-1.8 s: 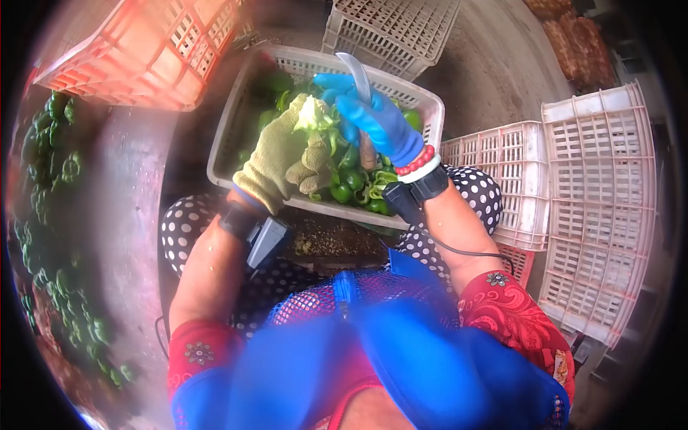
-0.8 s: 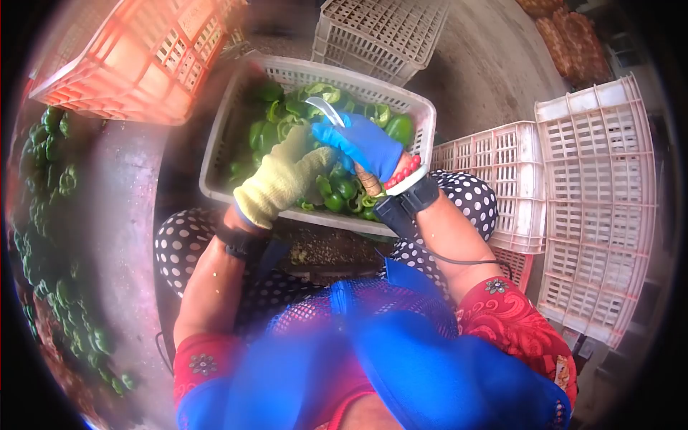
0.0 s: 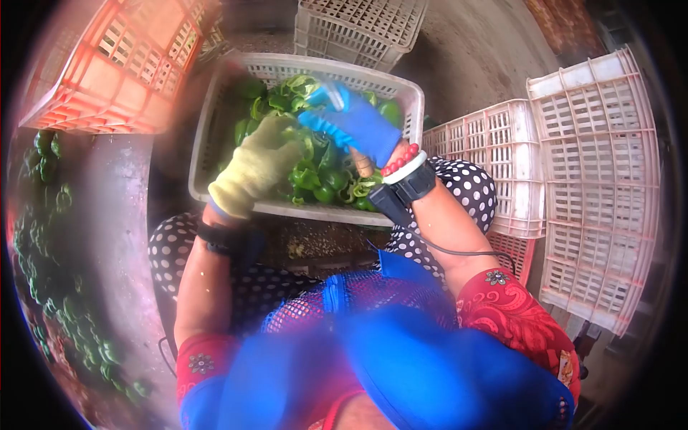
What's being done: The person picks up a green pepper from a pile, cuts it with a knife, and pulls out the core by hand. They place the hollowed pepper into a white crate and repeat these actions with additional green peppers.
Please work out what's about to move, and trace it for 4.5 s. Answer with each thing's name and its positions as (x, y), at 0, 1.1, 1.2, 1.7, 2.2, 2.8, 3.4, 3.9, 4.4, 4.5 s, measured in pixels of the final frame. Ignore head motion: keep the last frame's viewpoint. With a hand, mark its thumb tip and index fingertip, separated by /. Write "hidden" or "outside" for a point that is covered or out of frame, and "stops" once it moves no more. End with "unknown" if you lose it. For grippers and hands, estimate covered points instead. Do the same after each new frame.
curved knife with wooden handle: (347, 124) (315, 129) (319, 137) (338, 156) (327, 139) (339, 146) (335, 164) hidden hidden hidden
cut green pepper: (301, 134) (295, 141) (302, 148) (321, 163) (281, 153) hidden hidden hidden hidden hidden
left hand: (305, 147)/(296, 126) (286, 113)/(276, 117) (293, 116)/(283, 119) (319, 136)/(312, 126) (261, 119)/(277, 145) (190, 335)/(175, 334) (272, 199)/(263, 205) (295, 184)/(279, 184) (286, 200)/(274, 199) (277, 204)/(265, 202)
right hand: (303, 115)/(303, 103) (291, 108)/(289, 124) (299, 118)/(298, 139) (316, 161)/(313, 165) (290, 127)/(286, 140) (323, 117)/(309, 139) (342, 193)/(350, 169) (341, 414)/(318, 402) (294, 425)/(263, 411) outside/(255, 419)

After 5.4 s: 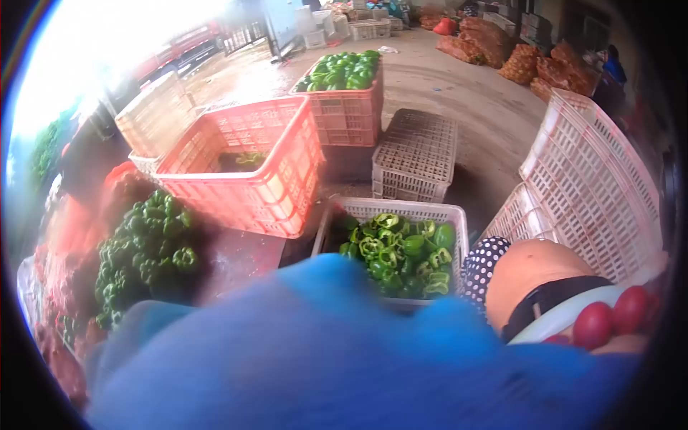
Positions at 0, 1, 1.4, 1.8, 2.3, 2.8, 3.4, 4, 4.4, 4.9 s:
curved knife with wooden handle: hidden (398, 199) (647, 193) (566, 172) (271, 156) (422, 275) (385, 275) (405, 267) (376, 225) (386, 214)
green pepper: hidden hidden hidden hidden hidden hidden hidden (237, 268) (353, 227) (372, 226)
green pepper: hidden hidden hidden hidden hidden (177, 259) (208, 241) (225, 253) stops
green pepper: hidden hidden hidden hidden hidden hidden (201, 229) (225, 235) stops
large green pepper: hidden hidden hidden hidden hidden (163, 272) (187, 248) (197, 252) stops
left hand: (369, 292)/(366, 287) (372, 280)/(365, 277) (376, 291)/(374, 284) (375, 261)/(368, 259) (334, 262)/(332, 257) (145, 270)/(139, 279) (230, 273)/(216, 266) (251, 266)/(229, 261) (350, 240)/(341, 226) (354, 213)/(371, 219)
right hand: (351, 390)/(326, 381) (372, 256)/(337, 218) (469, 283)/(437, 227) (410, 259)/(377, 205) (242, 220)/(215, 116) (417, 262)/(418, 272) (373, 274)/(373, 275) (390, 263)/(392, 267) (359, 223)/(353, 223) (383, 243)/(373, 205)

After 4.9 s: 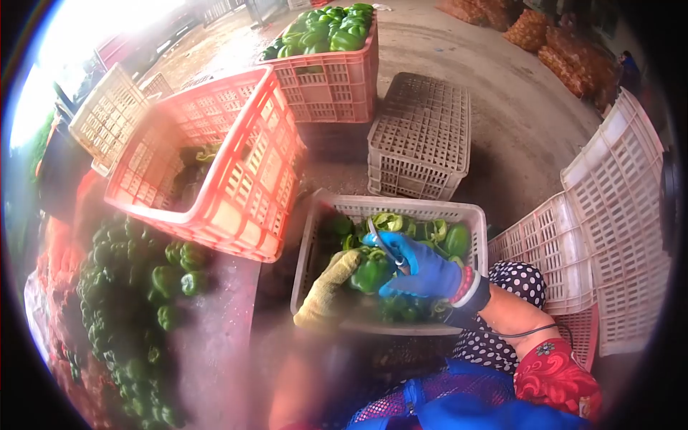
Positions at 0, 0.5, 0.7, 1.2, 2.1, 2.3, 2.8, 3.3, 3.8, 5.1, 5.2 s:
curved knife with wooden handle: (391, 254) (412, 247) (410, 255) (392, 272) (407, 258) (411, 248) (400, 264) (414, 265) (410, 264) (403, 275) (401, 275)
green pepper: (371, 270) (380, 259) (370, 258) (371, 261) (376, 268) (374, 259) (372, 252) (397, 276) (392, 274) (392, 291) (391, 289)
left hand: (344, 251)/(369, 254) (382, 268)/(380, 252) (376, 270)/(377, 258) (378, 272)/(366, 263) (383, 280)/(374, 251) (378, 273)/(370, 243) (363, 254)/(356, 237) (400, 290)/(390, 274) (387, 290)/(379, 286) (407, 302)/(387, 298) (403, 296)/(385, 293)
right hand: (386, 295)/(373, 240) (394, 258)/(381, 250) (388, 262)/(383, 234) (388, 280)/(381, 241) (383, 267)/(378, 259) (395, 250)/(390, 262) (385, 267)/(375, 259) (398, 295)/(388, 268) (386, 281)/(382, 270) (387, 266)/(385, 285) (387, 266)/(384, 283)

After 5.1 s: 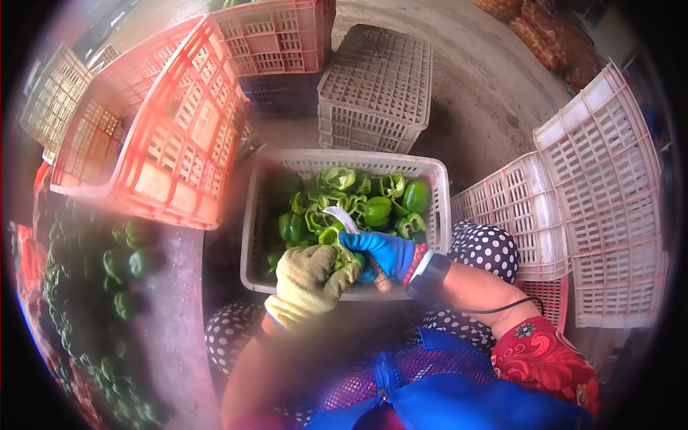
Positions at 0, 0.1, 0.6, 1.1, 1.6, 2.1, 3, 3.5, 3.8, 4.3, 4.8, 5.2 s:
curved knife with wooden handle: (357, 236) (354, 236) (357, 225) (346, 240) (350, 225) (361, 218) (360, 222) (347, 215) (344, 230) (351, 227) (357, 223) (354, 235)
green pepper: (344, 256) (343, 254) (328, 237) (322, 243) (334, 240) (337, 223) (336, 251) (341, 234) (332, 240) (333, 239) (336, 249) (271, 288)
left hand: (362, 270)/(339, 265) (357, 262)/(336, 258) (304, 225)/(321, 225) (301, 223)/(326, 232) (330, 222)/(321, 223) (313, 216)/(322, 220) (325, 230)/(350, 237) (314, 216)/(340, 238) (312, 216)/(335, 233) (314, 216)/(330, 230) (353, 253)/(343, 246) (288, 290)/(275, 282)
right hand: (338, 227)/(337, 248) (337, 226)/(335, 246) (329, 245)/(327, 235) (322, 257)/(315, 226) (331, 223)/(329, 222) (344, 209)/(338, 223) (338, 234)/(327, 232) (332, 232)/(334, 225) (328, 247)/(326, 232) (348, 233)/(342, 209) (335, 231)/(334, 242) (333, 242)/(331, 254)

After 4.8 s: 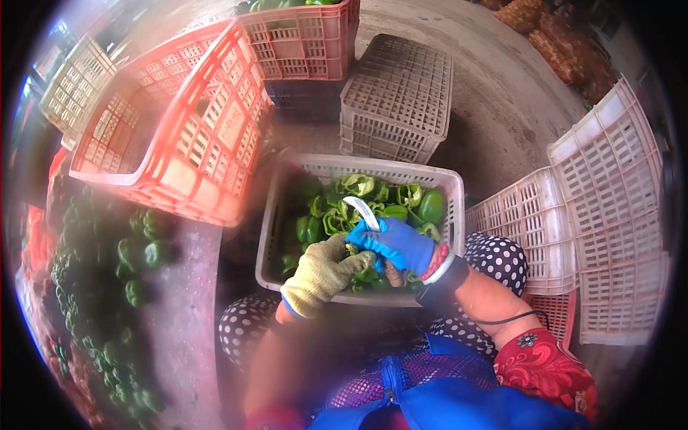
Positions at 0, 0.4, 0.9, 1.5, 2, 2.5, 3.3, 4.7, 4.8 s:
curved knife with wooden handle: (374, 228) (370, 239) (359, 249) (340, 265) (374, 227) (350, 241) (360, 241) (376, 223) (374, 221)
green pepper: (353, 252) (288, 284) hidden hidden hidden hidden hidden hidden hidden
green pepper: (157, 253) (157, 253) (157, 253) (184, 255) (347, 231) (321, 238) (333, 226) (346, 242) (345, 239)
left hand: (369, 256)/(359, 250) (304, 288)/(292, 279) (145, 275)/(146, 279) (198, 262)/(171, 248) (356, 268)/(321, 219) (326, 243)/(337, 231) (345, 242)/(328, 222) (354, 261)/(331, 218) (350, 259)/(331, 217)
right hand: (352, 235)/(351, 245) (350, 245)/(348, 256) (348, 250)/(344, 262) (319, 275)/(305, 247) (364, 255)/(341, 208) (351, 250)/(328, 208) (364, 248)/(359, 207) (351, 239)/(335, 220) (354, 229)/(336, 218)

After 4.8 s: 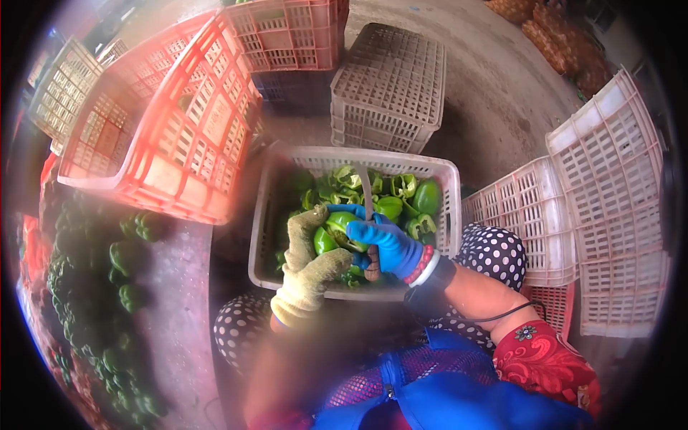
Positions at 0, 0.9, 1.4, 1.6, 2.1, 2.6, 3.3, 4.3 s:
curved knife with wooden handle: (369, 215) (366, 217) (365, 222) (379, 244) (361, 238) (354, 221) (360, 252) (335, 251)
green pepper: (339, 235) (341, 234) (343, 233) (357, 227) hidden hidden hidden hidden
green pepper: (148, 226) (148, 226) (148, 226) (148, 226) (148, 226) (146, 225) (325, 259) (316, 244)
left hand: (345, 256)/(324, 212) (351, 235)/(336, 227) (312, 222)/(327, 232) (260, 221)/(299, 247) (175, 301)/(168, 302) (150, 224)/(135, 224) (345, 279)/(318, 238) (343, 249)/(304, 241)
right hand: (348, 225)/(328, 213) (356, 220)/(332, 232) (365, 208)/(331, 224) (385, 197)/(334, 220) (344, 239)/(337, 246) (348, 214)/(332, 227) (357, 266)/(337, 226) (353, 268)/(346, 222)

